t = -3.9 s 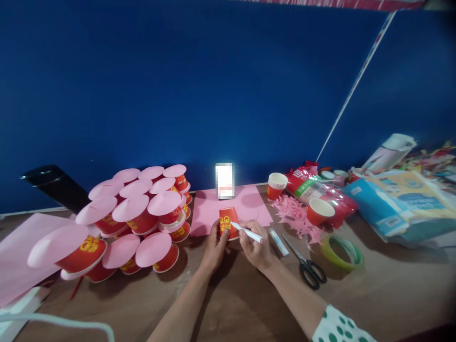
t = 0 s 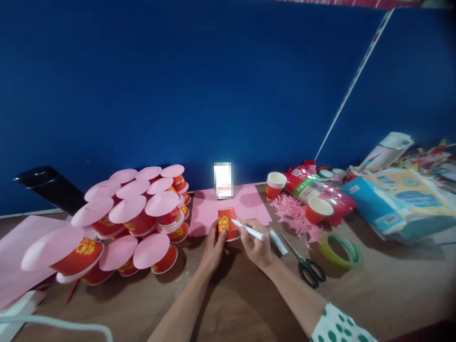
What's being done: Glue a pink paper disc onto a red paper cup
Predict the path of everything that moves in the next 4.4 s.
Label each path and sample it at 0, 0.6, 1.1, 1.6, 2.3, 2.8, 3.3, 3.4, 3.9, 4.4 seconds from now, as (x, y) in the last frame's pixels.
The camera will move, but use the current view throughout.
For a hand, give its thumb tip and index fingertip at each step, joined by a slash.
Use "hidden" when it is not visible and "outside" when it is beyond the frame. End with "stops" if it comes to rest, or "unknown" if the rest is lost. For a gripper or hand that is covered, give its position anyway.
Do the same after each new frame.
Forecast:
red paper cup: (228, 224) (228, 224) (228, 225) (228, 224) (228, 224) (228, 224) (223, 223) (222, 223) (221, 220) (218, 219)
left hand: (225, 228)/(222, 219) (225, 229)/(222, 219) (225, 229)/(222, 219) (225, 228)/(222, 219) (225, 228)/(222, 219) (225, 228)/(222, 219) (214, 226)/(215, 218) (212, 226)/(214, 220) unknown
right hand: (244, 227)/(240, 227) (244, 227)/(241, 226) (243, 227)/(240, 226) (243, 228)/(239, 229) (242, 229)/(239, 229) (244, 228)/(241, 228) (246, 221)/(241, 214) (241, 224)/(236, 217) (239, 229)/(233, 218) (237, 231)/(230, 220)

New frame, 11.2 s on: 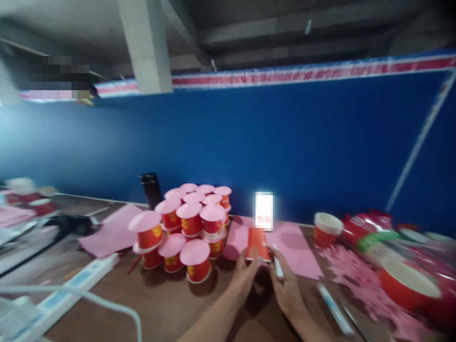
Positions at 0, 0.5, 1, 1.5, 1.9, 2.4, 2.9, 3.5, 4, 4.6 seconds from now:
red paper cup: (258, 245) (253, 244) (255, 244) (260, 249) (261, 251) stops
white glue pen: (277, 263) (301, 277) (299, 287) (296, 288) (297, 287) (294, 289) (291, 289) stops
left hand: (258, 254)/(253, 246) (259, 256)/(249, 245) (244, 242)/(253, 244) (249, 243)/(258, 244) (252, 243)/(261, 245) (254, 245)/(263, 248) stops
right hand: (270, 262)/(267, 247) (292, 275)/(285, 259) (291, 280)/(283, 269) (286, 282)/(281, 277) (286, 282)/(283, 277) (284, 284)/(280, 280) (281, 284)/(277, 281) stops

